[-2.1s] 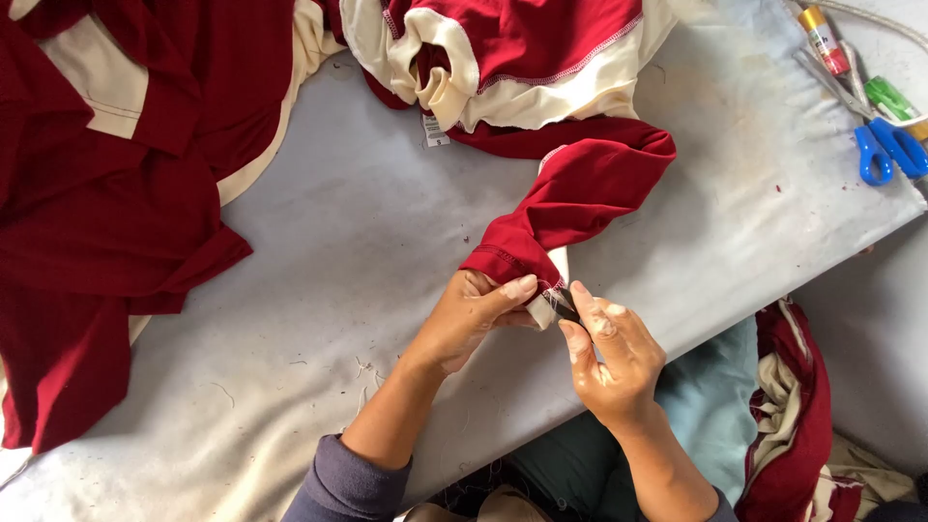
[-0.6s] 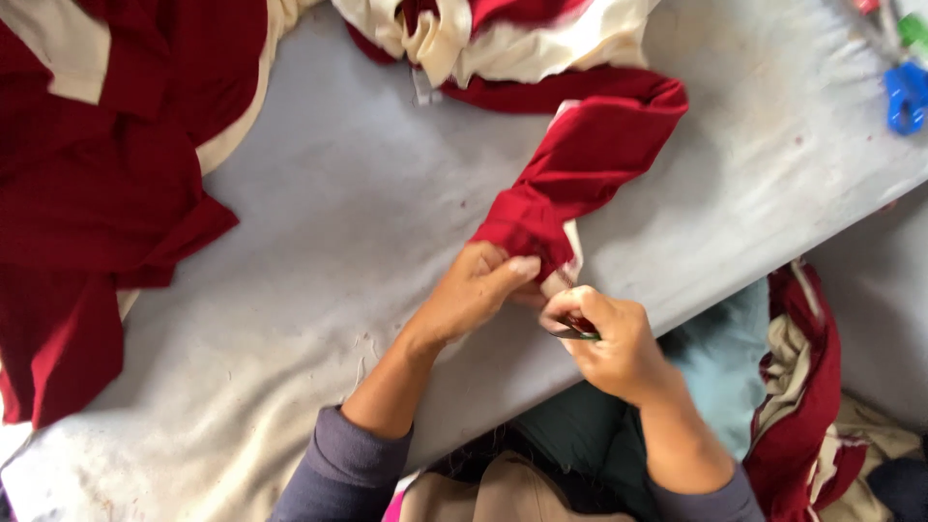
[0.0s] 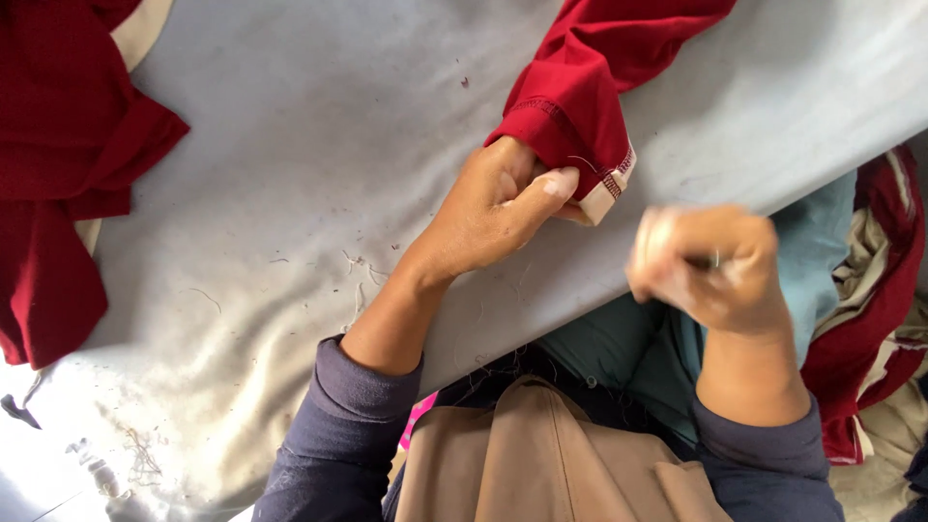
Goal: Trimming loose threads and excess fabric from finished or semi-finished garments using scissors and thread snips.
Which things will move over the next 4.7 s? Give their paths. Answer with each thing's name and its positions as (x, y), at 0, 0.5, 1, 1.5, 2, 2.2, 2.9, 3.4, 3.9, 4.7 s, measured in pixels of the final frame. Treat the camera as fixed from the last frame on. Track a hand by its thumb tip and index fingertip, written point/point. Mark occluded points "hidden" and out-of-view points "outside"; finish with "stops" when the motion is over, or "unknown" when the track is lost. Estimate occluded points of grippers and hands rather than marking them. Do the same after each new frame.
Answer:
red and cream long-sleeved shirt: (594, 58) (586, 88) (572, 41) (648, 54) (631, 26) outside outside outside outside outside
red and green thread snips: (705, 261) (613, 203) (604, 311) (721, 192) (692, 200) (692, 186) outside outside (735, 118) (837, 124)
left hand: (564, 181)/(579, 186) (581, 146)/(615, 172) (445, 79)/(484, 98) (644, 241)/(612, 234) (522, 108)/(552, 116) (503, 101)/(534, 55) (477, 82)/(517, 49) outside (707, 38)/(710, 48) (684, 98)/(691, 118)
right hand: (658, 266)/(663, 287) (605, 202)/(607, 155) (611, 289)/(564, 307) (664, 173)/(666, 201) (636, 181)/(670, 234) (651, 166)/(653, 158) outside outside (700, 144)/(714, 115) (749, 101)/(828, 60)

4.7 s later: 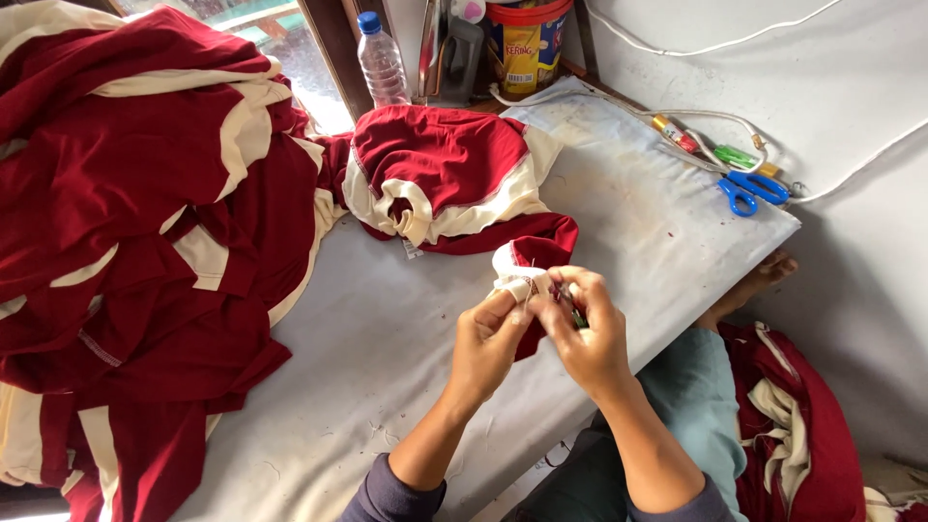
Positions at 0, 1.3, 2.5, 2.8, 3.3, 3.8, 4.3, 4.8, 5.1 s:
red and cream long-sleeved shirt: (457, 186) (432, 176) (468, 181) stops
red and green thread snips: (570, 304) (592, 229) stops
blue-handled scissors: (735, 181) (692, 211) (548, 323) (547, 324) (544, 323) (546, 323) (548, 320) (554, 320) (560, 321)
left hand: (524, 305)/(529, 312) (433, 266)/(442, 238) (475, 284)/(480, 251) (475, 277)/(475, 242) (485, 287)/(484, 251) (486, 285)/(487, 253) (494, 286)/(495, 259) (501, 294)/(496, 260) (508, 296)/(501, 262)
right hand: (535, 301)/(554, 285) (692, 245)/(692, 240) (548, 365)/(579, 352) (556, 361)/(581, 362) (541, 371)/(571, 354) (544, 367)/(574, 355) (539, 363)/(575, 355) (543, 360)/(579, 351) (555, 355)/(586, 355)

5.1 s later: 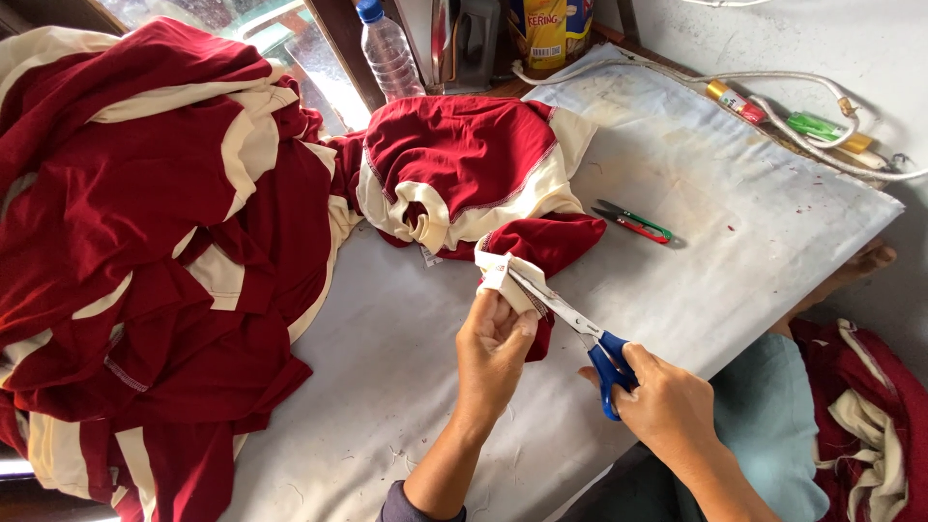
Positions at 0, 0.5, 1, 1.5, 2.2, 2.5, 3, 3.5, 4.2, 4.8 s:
cream fabric scrap: hidden (556, 283) (576, 352) stops
left hand: (532, 315)/(524, 274) (533, 318)/(517, 331) (486, 281)/(500, 262) (488, 310)/(506, 277) (512, 308)/(518, 313) (497, 300)/(513, 267) (514, 301)/(521, 288) (511, 305)/(520, 282) (520, 306)/(524, 292) (525, 306)/(526, 293)
right hand: (592, 371)/(629, 372) (587, 379)/(616, 381) (584, 388)/(626, 376) (633, 355)/(652, 362) (612, 354)/(646, 372) (603, 358)/(643, 374) (606, 378)/(652, 375) (638, 375)/(648, 377) (595, 364)/(645, 372) (579, 372)/(631, 368)

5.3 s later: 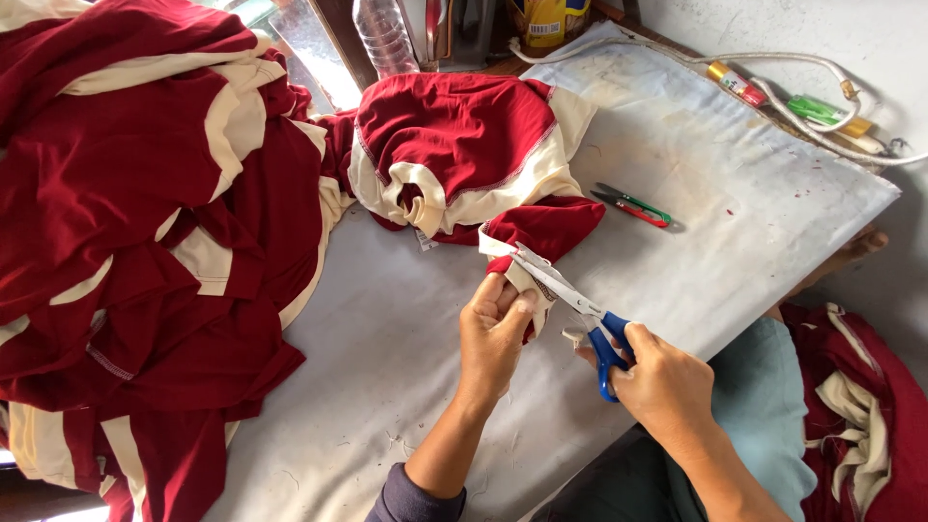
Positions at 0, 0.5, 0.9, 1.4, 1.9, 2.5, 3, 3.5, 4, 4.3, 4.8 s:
red and cream long-sleeved shirt: (474, 165) (473, 165) (472, 164) (467, 165) (462, 165) (462, 212) (466, 159) (502, 84) (544, 197) (547, 178) (495, 229)
blue-handled scissors: (597, 318) (602, 320) (626, 324) (701, 256) (705, 214) stops
left hand: (531, 298)/(506, 314) (538, 304)/(542, 270) (538, 311)/(526, 311) (527, 305)/(555, 300) (498, 289)/(492, 260) (501, 320)/(518, 295) (421, 259)/(430, 238) (379, 254)/(361, 230) (471, 292)/(437, 252) (465, 295)/(442, 249) (457, 272)/(389, 218)
right hand: (586, 342)/(634, 356) (591, 351)/(642, 365) (588, 348)/(610, 356) (703, 278)/(715, 280) (555, 343)/(556, 333) (580, 264)/(609, 234) (403, 231)/(399, 158) (463, 150)/(445, 142) (559, 103)/(533, 91) (501, 262)/(495, 264) (434, 393)/(442, 403)

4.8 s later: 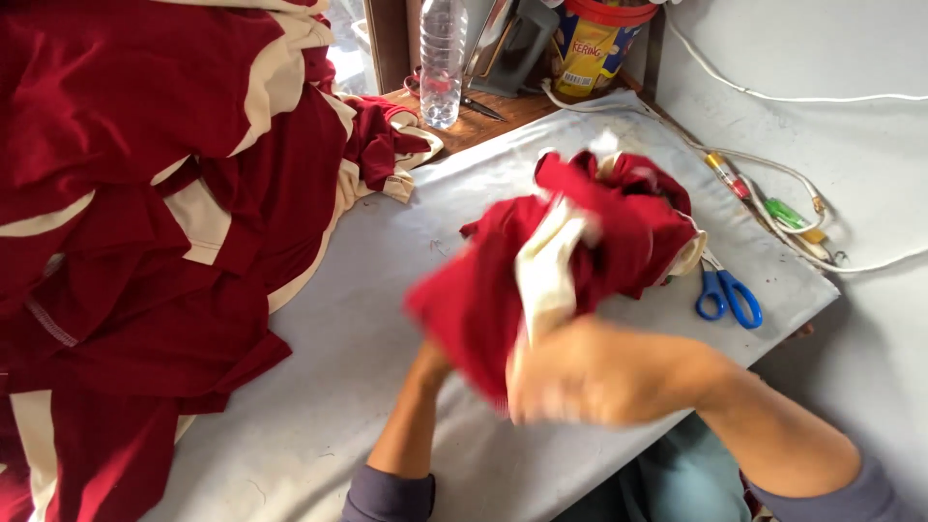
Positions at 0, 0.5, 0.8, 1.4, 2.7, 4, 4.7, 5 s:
red and cream long-sleeved shirt: (566, 254) (546, 239) (555, 196) (544, 254) (577, 216) (608, 218) (575, 220) (568, 222)
left hand: (515, 287)/(446, 218) (423, 242)/(364, 217) (501, 293)/(482, 248) (473, 267)/(475, 263) (485, 287)/(475, 268) (545, 357)/(536, 351) (529, 343)/(526, 355) (489, 314)/(472, 353)
right hand: (527, 407)/(519, 419) (595, 259)/(596, 256) (686, 108)/(694, 113) (609, 146)/(599, 130) (613, 295)/(624, 289) (589, 366)/(587, 368) (531, 378)/(534, 376) (700, 288)/(724, 269)

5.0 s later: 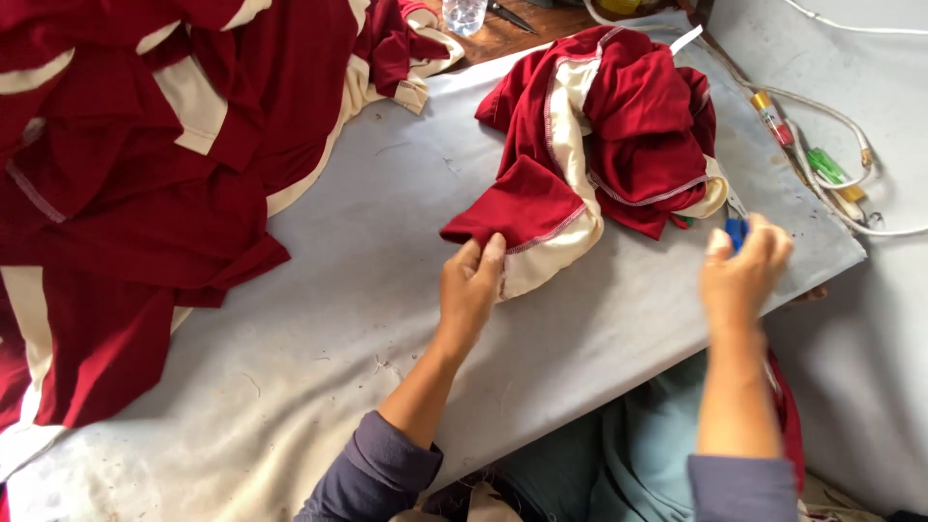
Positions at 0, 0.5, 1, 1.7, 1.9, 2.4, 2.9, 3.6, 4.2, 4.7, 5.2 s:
red and cream long-sleeved shirt: (594, 145) (596, 145) (614, 147) (627, 139) stops
blue-handled scissors: (735, 225) (762, 287) (583, 306) (583, 355) (603, 359) (600, 335) (600, 333) (626, 346) (602, 344) stops
left hand: (498, 238)/(476, 277) (510, 259)/(478, 271) (552, 305)/(552, 312) (521, 261)/(524, 240) (520, 263)/(523, 244) (526, 267)/(533, 243) (536, 273)/(543, 249) (509, 281)/(528, 239) (508, 258)/(512, 242) (539, 279)/(535, 243) (534, 275)/(531, 239)
right hand: (722, 236)/(753, 216) (766, 303)/(760, 308) (557, 327)/(577, 300) (579, 402)/(618, 387) (591, 404)/(625, 387) (589, 370)/(634, 371) (599, 357)/(637, 374) (600, 397)/(638, 364) (598, 384)/(641, 384) (614, 368)/(647, 388) (622, 370)/(640, 390)

